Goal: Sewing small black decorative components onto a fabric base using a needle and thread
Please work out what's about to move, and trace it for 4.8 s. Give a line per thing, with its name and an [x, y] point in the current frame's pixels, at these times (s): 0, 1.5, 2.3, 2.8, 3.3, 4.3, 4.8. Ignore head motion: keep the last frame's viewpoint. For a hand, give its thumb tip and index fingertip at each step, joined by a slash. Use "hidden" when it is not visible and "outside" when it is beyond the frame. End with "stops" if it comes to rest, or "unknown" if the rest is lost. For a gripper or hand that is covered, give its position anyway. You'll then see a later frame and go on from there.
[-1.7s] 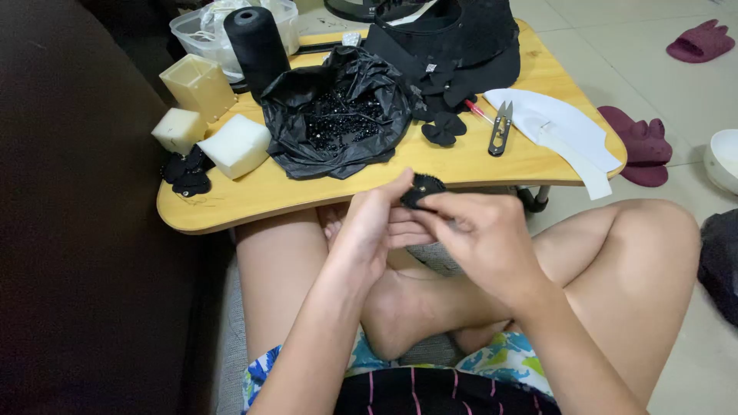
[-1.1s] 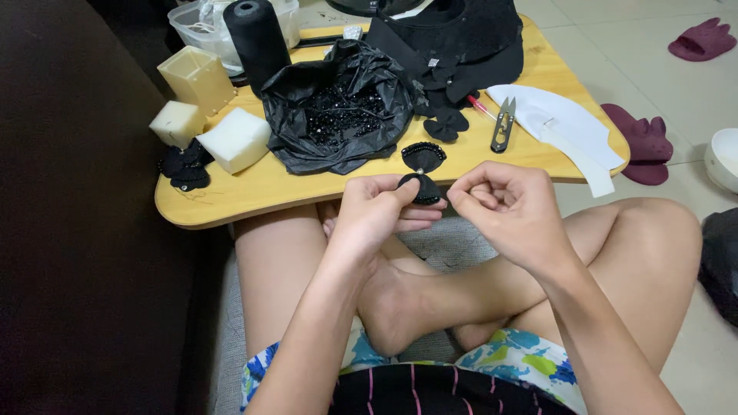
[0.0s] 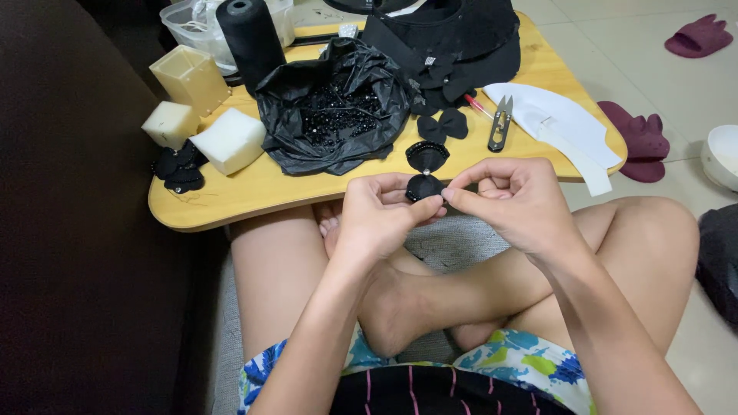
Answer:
black beaded fabric bow: [426, 173] [398, 146] [327, 145] [249, 166] [268, 166] [359, 153] [367, 154]
sewing needle with thread: [442, 194] [431, 150] [478, 164] [489, 167] [546, 140] [388, 162] [394, 169]
left hand: [441, 203]/[429, 188] [409, 171]/[400, 158] [341, 173]/[331, 156] [261, 193]/[256, 182] [279, 195]/[277, 181] [376, 173]/[366, 157] [385, 174]/[372, 157]
right hand: [447, 201]/[450, 190] [439, 150]/[450, 133] [481, 169]/[481, 169] [497, 167]/[490, 171] [568, 127]/[551, 134] [394, 174]/[387, 176] [401, 175]/[398, 182]

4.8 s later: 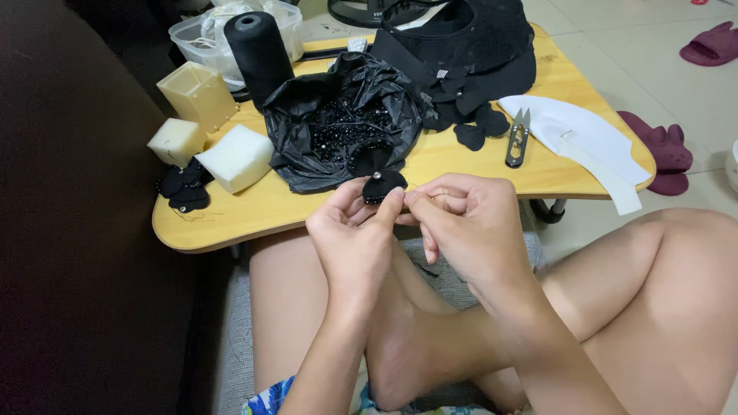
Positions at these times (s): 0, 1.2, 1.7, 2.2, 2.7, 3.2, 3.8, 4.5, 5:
black beaded fabric bow: [377, 176] [385, 187] [388, 190] [420, 193] [403, 194] [388, 190] [347, 187] [316, 192] [293, 188]
sewing needle with thread: [406, 194] [411, 195] [408, 216] [452, 200] [450, 191] [488, 179] [644, 188] [632, 175] [608, 168]
left hand: [396, 197]/[382, 180] [405, 198]/[389, 182] [408, 202]/[391, 184] [442, 212]/[432, 196] [421, 205]/[423, 194] [398, 199]/[404, 191] [345, 191]/[356, 181] [316, 192]/[324, 193] [301, 192]/[307, 191]
right hand: [414, 200]/[410, 208] [418, 205]/[407, 217] [405, 215]/[408, 221] [443, 194]/[454, 207] [453, 188]/[436, 193] [503, 173]/[498, 171] [646, 183]/[644, 181] [630, 171]/[630, 168] [615, 163]/[611, 166]

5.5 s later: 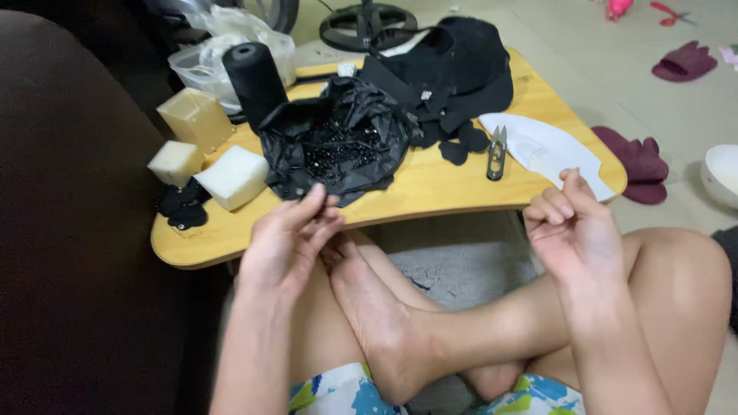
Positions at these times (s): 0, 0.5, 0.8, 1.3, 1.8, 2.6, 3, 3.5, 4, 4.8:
black beaded fabric bow: [303, 194] [302, 191] [320, 203] [389, 221] [397, 231] [400, 233] [403, 234] [404, 234] [410, 227] [380, 202]
sewing needle with thread: [570, 173] [579, 171] [578, 168] [419, 198] [426, 212] [430, 216] [431, 216] [432, 216] [440, 212] [423, 176]
left hand: [313, 193]/[319, 197] [304, 185]/[316, 199] [327, 202]/[332, 203] [405, 208]/[396, 207] [413, 220]/[400, 210] [417, 223]/[406, 208] [419, 221]/[408, 207] [420, 222]/[410, 205] [430, 218]/[411, 200] [400, 197]/[385, 182]
right hand: [574, 172]/[573, 173] [582, 172]/[582, 172] [585, 163]/[578, 166] [420, 196]/[411, 204] [425, 214]/[422, 213] [425, 216]/[425, 215] [424, 216]/[425, 215] [423, 215]/[423, 213] [429, 213]/[430, 211] [427, 184]/[429, 164]

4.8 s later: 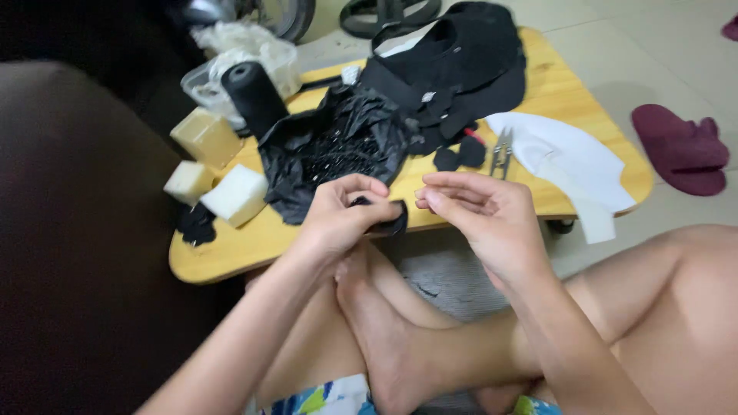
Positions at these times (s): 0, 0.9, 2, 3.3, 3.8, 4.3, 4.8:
black beaded fabric bow: [382, 217] [279, 212] [317, 209] [435, 263] [299, 228] [355, 231] [360, 237]
sewing needle with thread: [420, 193] [453, 182] [446, 188] [436, 237] [653, 174] [446, 201] [395, 239]
left hand: [401, 212]/[387, 195] [279, 227]/[293, 215] [323, 232]/[331, 217] [457, 249]/[435, 232] [320, 230]/[309, 221] [361, 227]/[363, 215] [375, 231]/[375, 215]
right hand: [424, 201]/[427, 179] [459, 187]/[457, 179] [454, 195]/[450, 185] [444, 236]/[441, 242] [679, 168]/[649, 181] [457, 208]/[444, 198] [413, 248]/[400, 243]

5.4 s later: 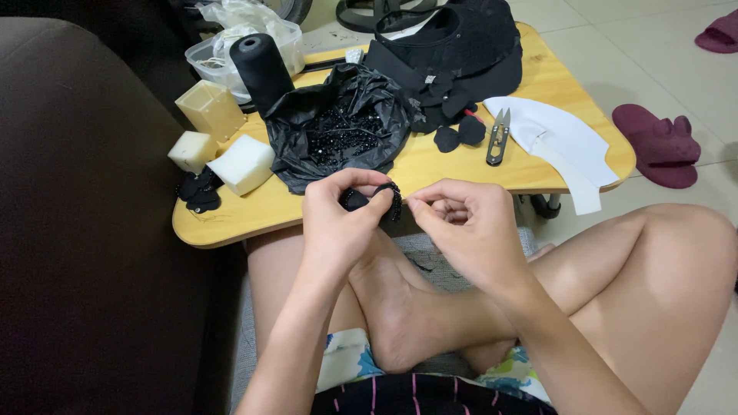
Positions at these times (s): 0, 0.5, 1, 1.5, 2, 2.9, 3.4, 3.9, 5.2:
black beaded fabric bow: [371, 202] [380, 204] [416, 214] [437, 189] [379, 186] [312, 205] [385, 195] [387, 178] [344, 177]
sewing needle with thread: [404, 201] [409, 200] [420, 203] [460, 192] [519, 158] [560, 138] [409, 191] [432, 176] [436, 161]
left hand: [387, 196]/[387, 182] [397, 200]/[388, 175] [424, 225]/[406, 159] [432, 200]/[444, 200] [374, 196]/[382, 191] [305, 211]/[315, 215] [380, 205]/[387, 210] [384, 185]/[398, 191] [368, 184]/[360, 189]
right hand: [420, 210]/[407, 204] [420, 205]/[409, 205] [426, 205]/[418, 206] [467, 181]/[460, 184] [533, 155]/[528, 157] [570, 132]/[564, 131] [415, 195]/[414, 189] [437, 177]/[433, 177] [437, 170]/[434, 160]

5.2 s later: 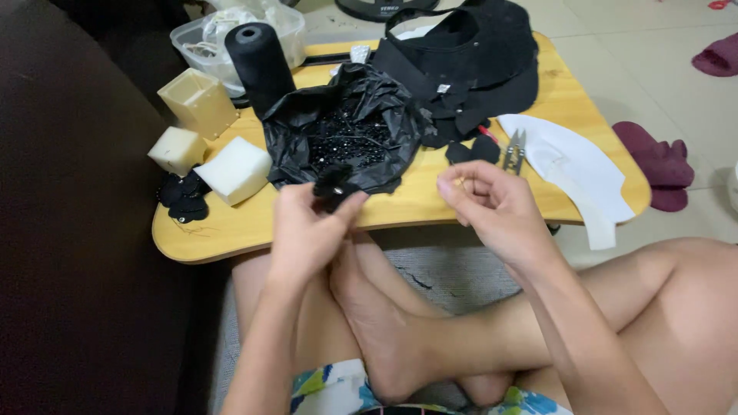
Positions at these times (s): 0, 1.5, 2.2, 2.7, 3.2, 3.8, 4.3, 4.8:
black beaded fabric bow: [336, 191] [294, 180] stops
sewing needle with thread: [439, 180] [374, 171] [360, 175] [370, 167] [370, 167] [371, 165] [348, 166] [361, 160]
left hand: [362, 200]/[353, 205] [300, 179]/[299, 170] stops
right hand: [440, 190]/[437, 178] [390, 181]/[381, 175] [380, 182]/[364, 177] [386, 173]/[375, 169] [386, 173]/[374, 169] [385, 171]/[375, 166] [365, 170]/[350, 167] [375, 164]/[365, 160]

